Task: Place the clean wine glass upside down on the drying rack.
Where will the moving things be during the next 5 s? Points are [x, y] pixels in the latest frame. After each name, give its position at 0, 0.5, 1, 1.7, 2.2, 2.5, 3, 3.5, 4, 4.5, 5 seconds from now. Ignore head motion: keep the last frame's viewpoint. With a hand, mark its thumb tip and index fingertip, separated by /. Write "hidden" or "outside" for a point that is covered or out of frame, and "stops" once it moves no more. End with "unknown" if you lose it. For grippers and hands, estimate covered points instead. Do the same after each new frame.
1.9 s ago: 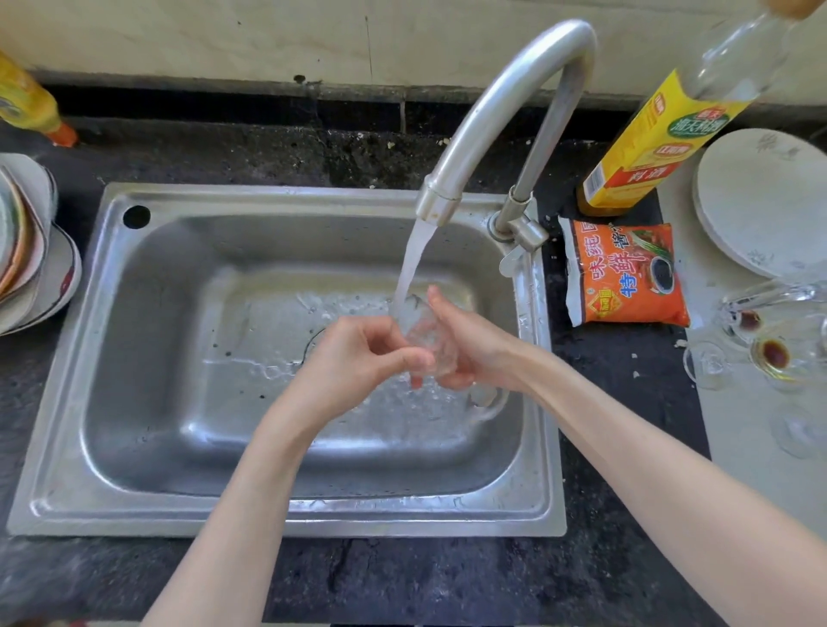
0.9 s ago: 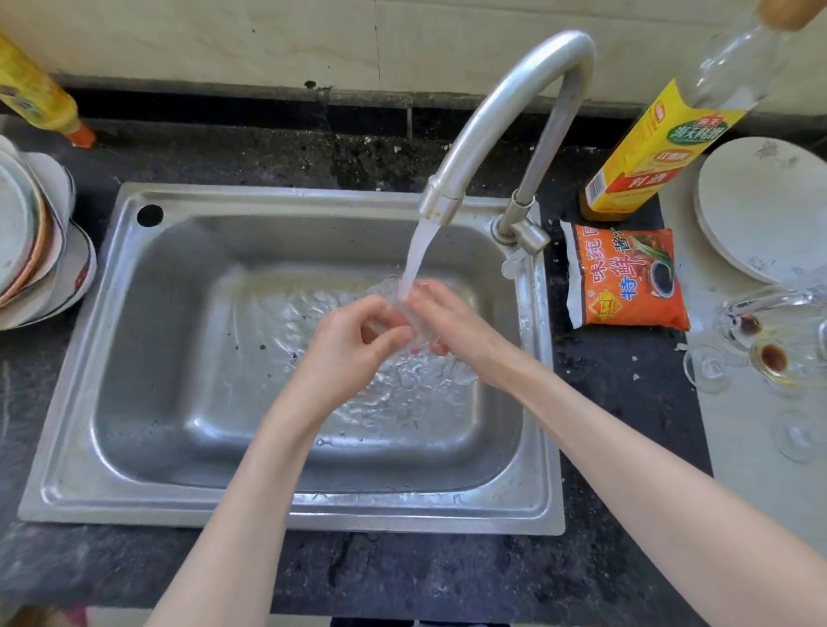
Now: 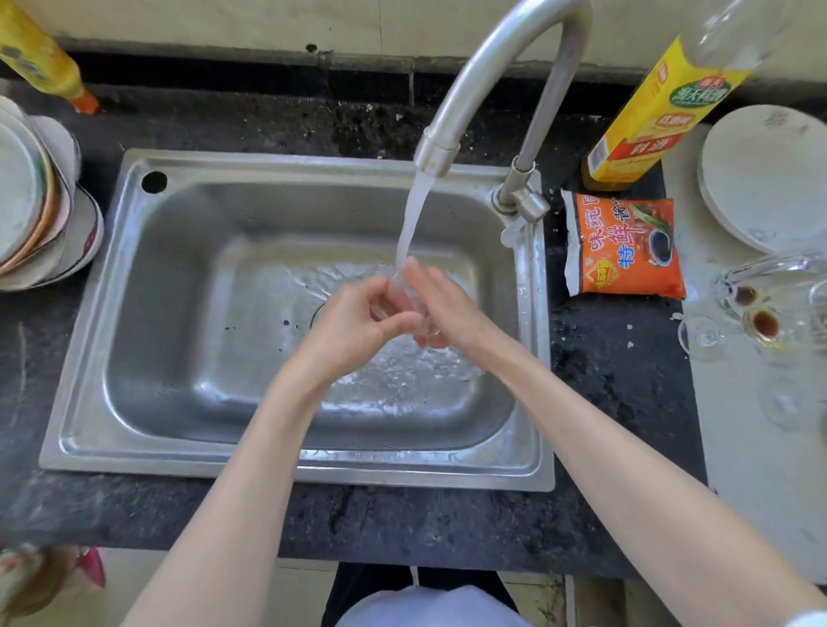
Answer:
small clear wine glass: [406, 308] [397, 303] [392, 301] [383, 296] [418, 276] [412, 275] [395, 286] [403, 292] [403, 286] [412, 284] [428, 287]
metal faucet handle: [517, 229] [517, 229] [517, 229] [517, 229] [517, 229] [517, 229] [517, 231] [516, 232] [549, 202] stops
left hand: [426, 316]/[411, 318] [400, 250]/[379, 297] [365, 246]/[369, 287] [343, 262]/[363, 282] [454, 261]/[405, 228] [454, 270]/[410, 239] [433, 282]/[392, 252] [442, 291]/[404, 262] [441, 285]/[401, 251] [459, 288]/[422, 234] [423, 333]/[390, 281]
right hand: [409, 252]/[396, 291] [402, 243]/[372, 300] [397, 272]/[389, 306] [425, 257]/[425, 281] [441, 290]/[437, 300] [424, 284]/[414, 297] [507, 233]/[529, 197] [506, 244]/[529, 202] [547, 185]/[568, 169] [438, 294]/[410, 327] [449, 252]/[442, 259]

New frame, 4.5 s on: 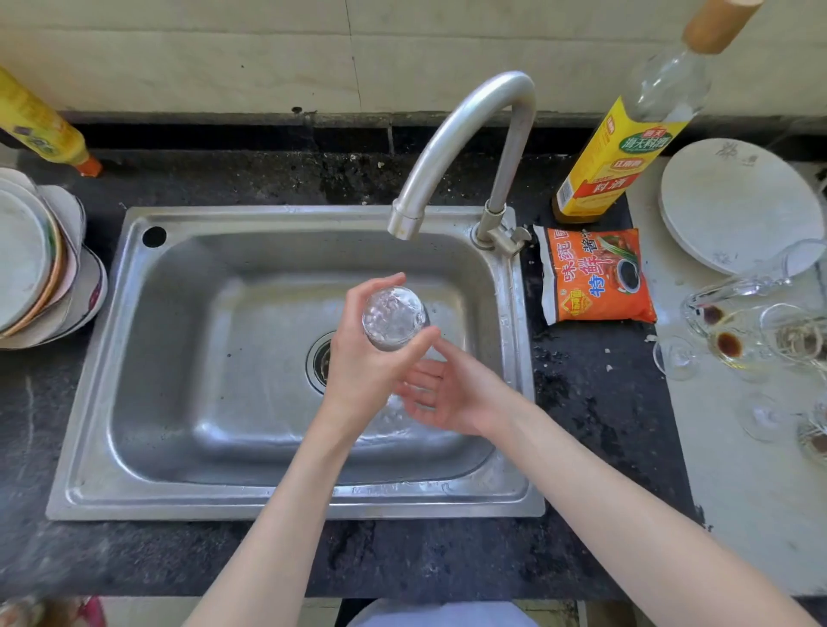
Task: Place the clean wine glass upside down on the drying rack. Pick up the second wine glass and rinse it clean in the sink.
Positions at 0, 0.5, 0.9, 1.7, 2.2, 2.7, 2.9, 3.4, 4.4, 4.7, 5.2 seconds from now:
small clear wine glass: [395, 328] [413, 326] [406, 347] [606, 451] hidden hidden hidden hidden hidden hidden hidden
left hand: [439, 330]/[402, 281] [410, 369]/[378, 321] [412, 390]/[376, 338] [466, 465]/[459, 408] outside unknown
right hand: [423, 331]/[398, 364] [430, 293]/[424, 299] [406, 330]/[429, 372] [623, 454]/[617, 484] unknown

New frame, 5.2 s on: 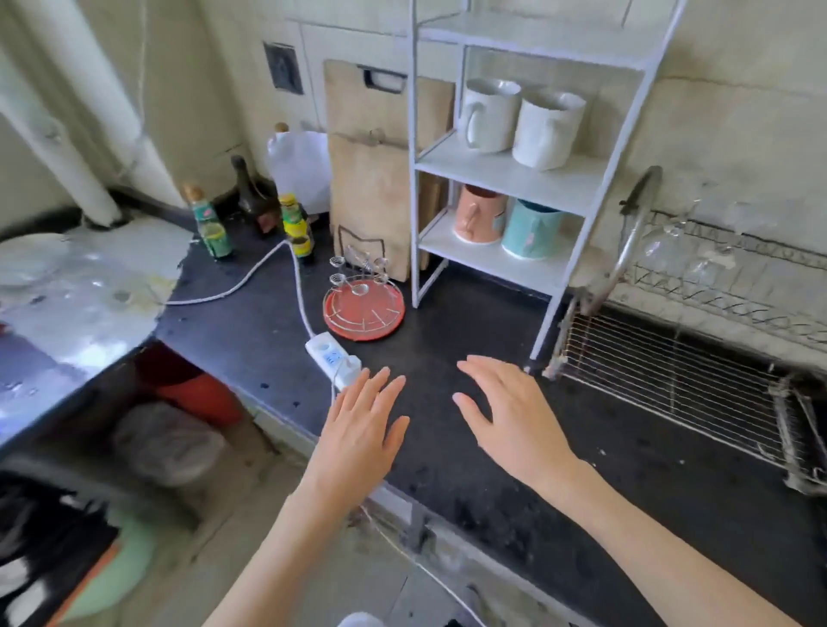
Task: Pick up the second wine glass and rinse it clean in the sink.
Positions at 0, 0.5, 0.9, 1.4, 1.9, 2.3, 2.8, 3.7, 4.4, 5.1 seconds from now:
clear stemmed wine glass: [11, 304] [11, 304] [11, 304] [11, 304] [11, 304] [7, 306] outside outside outside outside
left hand: [404, 418]/[398, 388] [26, 568]/[39, 529] outside outside outside outside outside outside outside outside
right hand: [457, 395]/[459, 374] [77, 516]/[105, 476] outside outside outside outside outside outside outside outside

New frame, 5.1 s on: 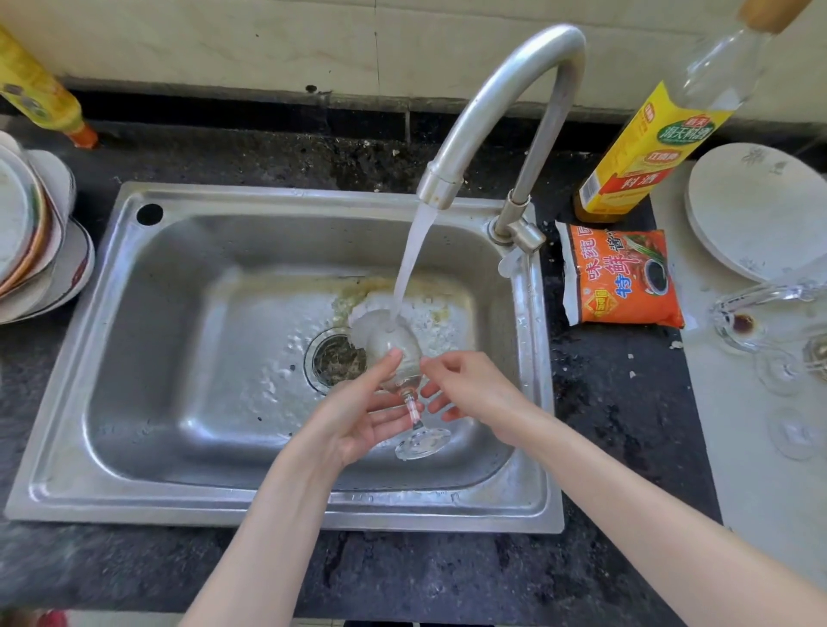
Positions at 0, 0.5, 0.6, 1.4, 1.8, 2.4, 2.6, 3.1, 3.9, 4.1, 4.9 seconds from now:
clear stemmed wine glass: [401, 375] [396, 345] [402, 337] [416, 350] [411, 340] [407, 341] [412, 345] [411, 350] [425, 352] stops
left hand: [409, 353]/[413, 378] [413, 341]/[391, 320] [409, 328]/[390, 315] [429, 285]/[410, 288] [413, 274]/[398, 267] [392, 268]/[402, 275] [393, 278]/[415, 284] [393, 290]/[413, 293] [425, 386]/[442, 375] [424, 372]/[424, 368] [437, 369]/[430, 372]
right hand: [420, 353]/[415, 376] [415, 322]/[395, 337] [423, 310]/[396, 325] [435, 290]/[383, 324] [425, 285]/[385, 313] [424, 281]/[390, 302] [433, 281]/[387, 296] [422, 298]/[387, 331] [419, 287]/[408, 346] [425, 283]/[395, 334] [422, 280]/[393, 329]

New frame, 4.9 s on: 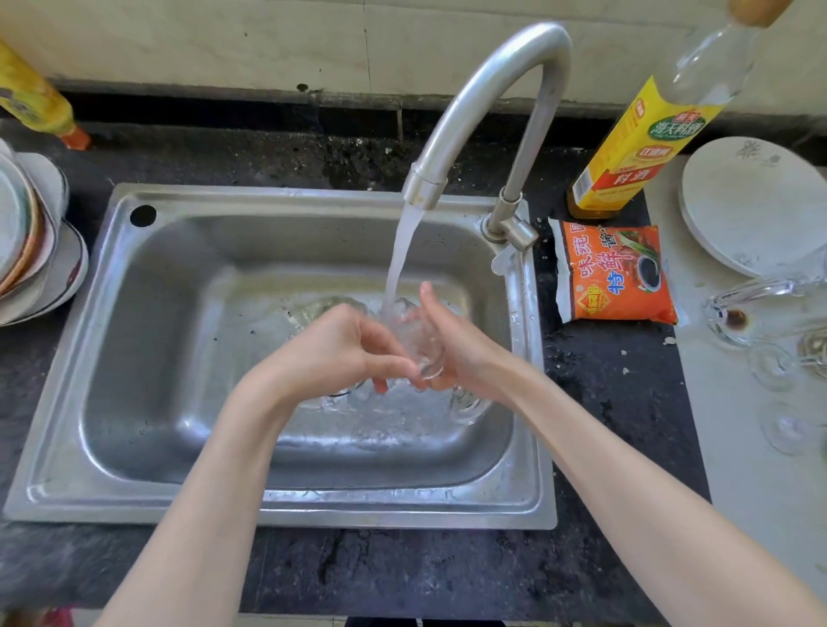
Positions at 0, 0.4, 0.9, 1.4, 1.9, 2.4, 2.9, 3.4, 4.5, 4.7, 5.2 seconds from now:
clear stemmed wine glass: [421, 350] [414, 343] [406, 346] [410, 337] [404, 334] [388, 326] [371, 317] [369, 306] [399, 322] [397, 322] [394, 315]
metal faucet handle: [507, 256] [507, 256] [507, 256] [507, 256] [507, 256] [507, 256] [507, 256] [507, 256] [506, 259] [504, 258] [534, 229]
left hand: [427, 368]/[420, 372] [424, 370]/[412, 370] [419, 333]/[388, 349] [407, 344]/[390, 344] [382, 285]/[378, 304] [361, 244]/[375, 285] [320, 293]/[358, 297] [318, 260]/[347, 285] [434, 322]/[400, 287] [432, 323]/[400, 289] [433, 314]/[394, 269]
right hand: [412, 279]/[385, 328] [410, 277]/[380, 331] [399, 284]/[373, 337] [402, 281]/[375, 317] [414, 280]/[371, 329] [401, 281]/[359, 336] [391, 268]/[381, 314] [411, 280]/[406, 305] [496, 289]/[518, 245] [499, 276]/[520, 226] [546, 214]/[548, 207]

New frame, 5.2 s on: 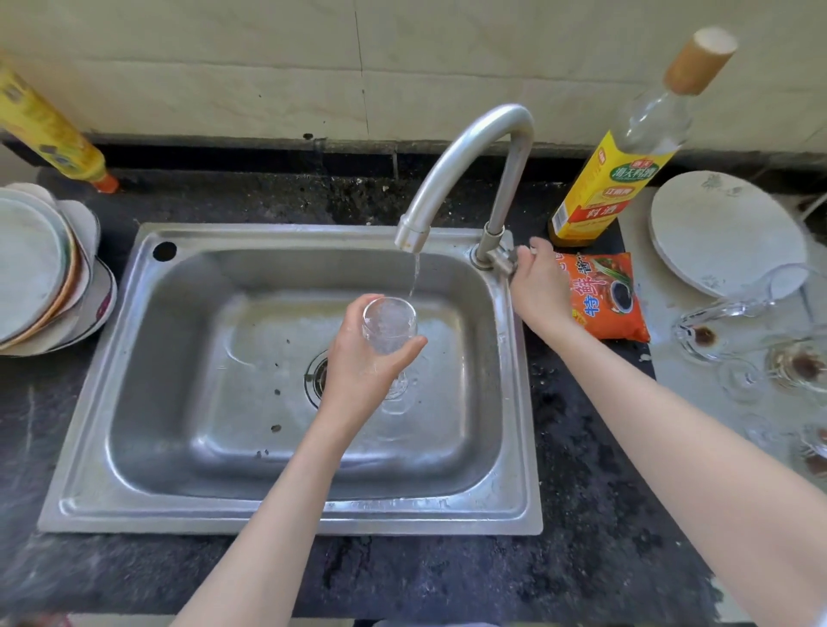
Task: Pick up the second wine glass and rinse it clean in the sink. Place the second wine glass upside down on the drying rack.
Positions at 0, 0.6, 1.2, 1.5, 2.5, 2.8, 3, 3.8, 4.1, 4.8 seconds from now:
clear stemmed wine glass: [390, 339] [424, 359] [429, 375] [434, 351] outside hidden hidden hidden hidden hidden
left hand: [425, 338]/[390, 298] [460, 378]/[425, 312] [436, 422]/[398, 373] [441, 403]/[400, 342] outside outside unknown
right hand: [525, 246]/[528, 238] [425, 363]/[397, 379] [427, 358]/[423, 348] [434, 331]/[429, 325] outside unknown

